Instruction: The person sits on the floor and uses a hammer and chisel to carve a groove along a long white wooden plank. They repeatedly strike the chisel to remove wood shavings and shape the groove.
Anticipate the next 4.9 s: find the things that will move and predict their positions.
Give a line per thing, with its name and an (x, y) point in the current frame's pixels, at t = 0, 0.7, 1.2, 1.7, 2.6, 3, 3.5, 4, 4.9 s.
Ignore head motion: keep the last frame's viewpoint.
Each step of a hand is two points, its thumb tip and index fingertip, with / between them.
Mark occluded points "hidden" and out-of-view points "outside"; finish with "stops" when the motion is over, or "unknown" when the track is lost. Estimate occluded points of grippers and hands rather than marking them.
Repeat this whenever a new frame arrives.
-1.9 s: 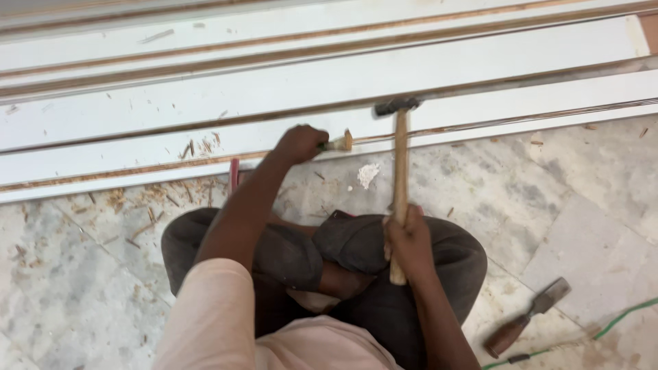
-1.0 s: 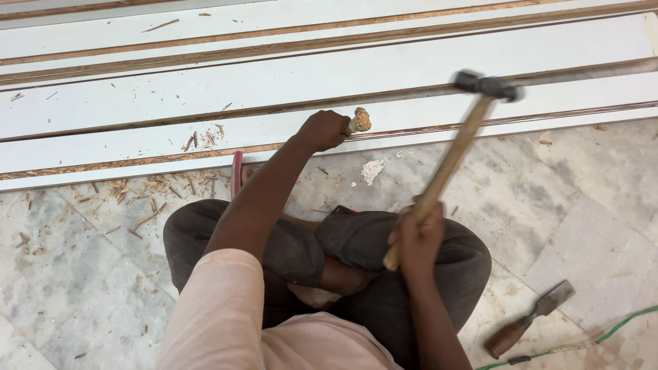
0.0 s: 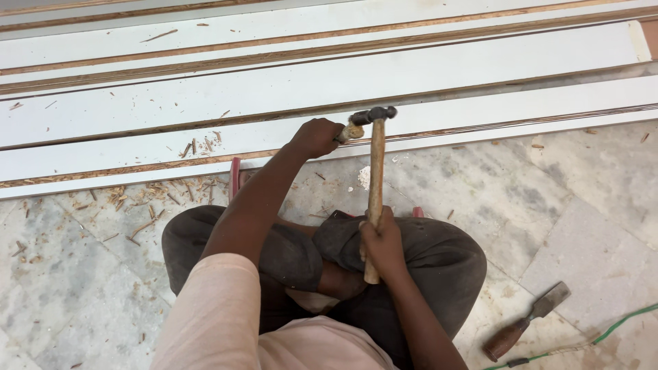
ball-peen hammer with wooden handle: (376, 185) (430, 177) (420, 176) (379, 197) (398, 183) (423, 174) (421, 179) (447, 173) (370, 197)
chisel with pale mushroomed handle: (335, 136) (339, 144) (328, 140) (312, 138) (335, 137) (332, 135) (331, 138) (323, 135) (314, 145)
left hand: (335, 143)/(341, 135) (335, 148)/(339, 146) (326, 148)/(330, 144) (312, 146)/(313, 140) (338, 148)/(339, 139) (334, 147)/(336, 138) (331, 147)/(332, 141) (325, 143)/(327, 137) (319, 151)/(320, 146)
right hand: (367, 219)/(371, 213) (398, 216)/(402, 208) (393, 215)/(396, 206) (363, 228)/(365, 221) (373, 219)/(379, 212) (385, 217)/(390, 211) (385, 214)/(389, 211) (418, 210)/(421, 200) (360, 226)/(362, 223)

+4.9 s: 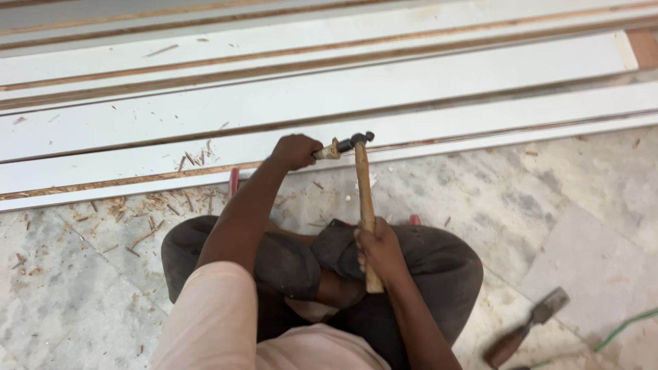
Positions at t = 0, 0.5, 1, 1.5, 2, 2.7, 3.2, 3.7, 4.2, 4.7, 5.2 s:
ball-peen hammer with wooden handle: (366, 203) (416, 192) (433, 165) (392, 188) (417, 189) (410, 184) (410, 189) (412, 188) (412, 200) (443, 188) (418, 206)
chisel with pale mushroomed handle: (311, 154) (320, 138) (326, 144) (298, 151) (294, 141) (297, 139) (342, 159) (343, 158) (346, 161) (345, 167) (346, 160)
left hand: (315, 159)/(316, 155) (325, 146)/(323, 136) (328, 151)/(329, 146) (301, 156)/(300, 145) (310, 143)/(312, 138) (312, 138)/(307, 132) (354, 165)/(354, 153) (355, 163)/(350, 152) (358, 165)/(351, 156) (357, 172)/(352, 163) (357, 167)/(358, 157)
right hand: (357, 232)/(359, 230) (396, 218)/(399, 212) (402, 209)/(407, 201) (379, 226)/(380, 216) (405, 216)/(406, 212) (399, 213)/(400, 210) (399, 218)/(398, 214) (400, 225)/(400, 221) (405, 250)/(405, 237) (417, 239)/(419, 237) (401, 239)/(403, 235)

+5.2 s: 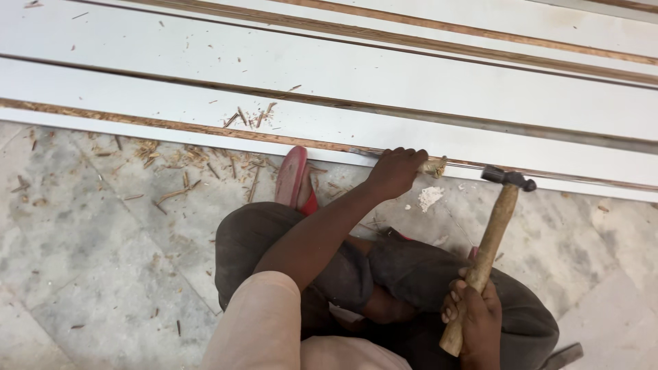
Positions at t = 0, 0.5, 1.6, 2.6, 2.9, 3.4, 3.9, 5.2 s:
ball-peen hammer with wooden handle: (487, 250) (477, 241) (473, 236) outside (470, 201) (569, 220) (526, 216) (503, 206)
chisel with pale mushroomed handle: (403, 160) (395, 119) (399, 128) (399, 133) (402, 135) (403, 128) (402, 131) (391, 121)
left hand: (413, 172)/(419, 162) (409, 128)/(403, 100) (410, 135)/(413, 111) (411, 144)/(407, 128) (409, 145)/(408, 128) (417, 141)/(408, 133) (412, 143)/(407, 132) (403, 132)/(396, 128)
right hand: (460, 280)/(458, 272) (451, 273)/(452, 262) (448, 267)/(447, 256) (520, 286)/(512, 287) (460, 267)/(474, 257) (501, 279)/(512, 267) (476, 273)/(487, 260) (472, 268)/(481, 258)

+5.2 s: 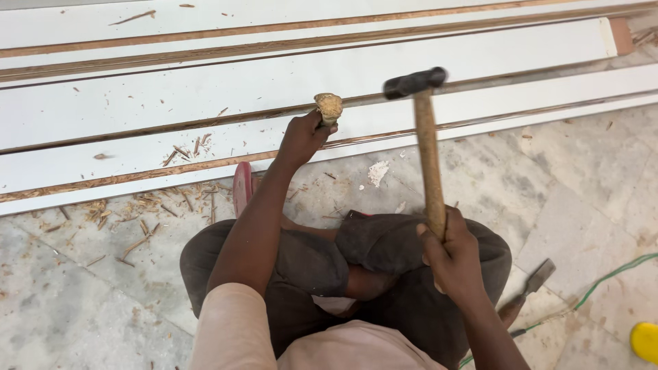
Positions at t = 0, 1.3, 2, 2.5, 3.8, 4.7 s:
ball-peen hammer with wooden handle: (430, 164) (435, 200) (441, 198) (484, 197) (473, 180) (466, 186)
chisel with pale mushroomed handle: (321, 120) (365, 145) (364, 147) (362, 130) (365, 144) (362, 142)
left hand: (335, 128)/(328, 126) (365, 148)/(368, 144) (366, 152)/(368, 148) (360, 135)/(358, 132) (373, 147)/(368, 144) (373, 153)/(365, 142)
right hand: (421, 228)/(427, 217) (425, 238)/(425, 233) (418, 230)/(419, 234) (458, 234)/(459, 228) (441, 230)/(445, 223) (432, 234)/(434, 228)

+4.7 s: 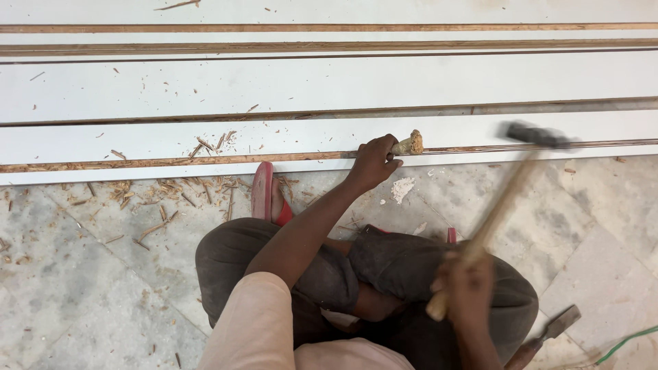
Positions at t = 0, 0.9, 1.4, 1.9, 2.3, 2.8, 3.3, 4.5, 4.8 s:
ball-peen hammer with wooden handle: (499, 211) (449, 217) (471, 218) (569, 205) (513, 203) (537, 205) (455, 217) (503, 207) (495, 213)
chisel with pale mushroomed handle: (391, 150) (383, 151) (375, 152) (385, 149) stops
left hand: (402, 163)/(394, 151) (394, 160)/(388, 149) (384, 160)/(380, 152) (395, 158)/(390, 148) (394, 159)/(390, 151) (392, 158)/(387, 149) (390, 159)/(386, 149) (399, 165)/(395, 155) (400, 159)/(391, 152)
right hand: (457, 256)/(459, 249) (436, 264)/(436, 246) (454, 260)/(456, 258) (512, 252)/(510, 246) (467, 250)/(471, 245) (496, 254)/(498, 243) (442, 256)/(439, 246) (461, 257)/(464, 252) (470, 262)/(471, 255)

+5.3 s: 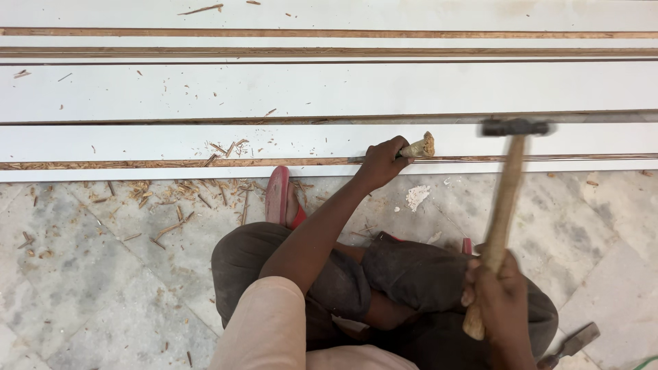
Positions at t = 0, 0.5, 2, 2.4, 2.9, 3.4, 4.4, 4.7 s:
ball-peen hammer with wooden handle: (502, 214) (523, 218) (558, 213) (457, 229) (591, 206) (469, 235) (487, 222) (449, 230)
chisel with pale mushroomed handle: (398, 153) (396, 153) (399, 155) (393, 159) (394, 156) (387, 159) stops
left hand: (413, 160)/(404, 154) (411, 160)/(403, 154) (412, 168)/(407, 157) (407, 170)/(403, 162) (403, 167)/(402, 156) (395, 171)/(396, 160) stops
right hand: (477, 265)/(477, 253) (487, 263)/(489, 254) (513, 263)/(515, 251) (439, 272)/(441, 264) (534, 270)/(538, 256) (452, 275)/(452, 263) (464, 268)/(467, 260) (434, 273)/(435, 263)

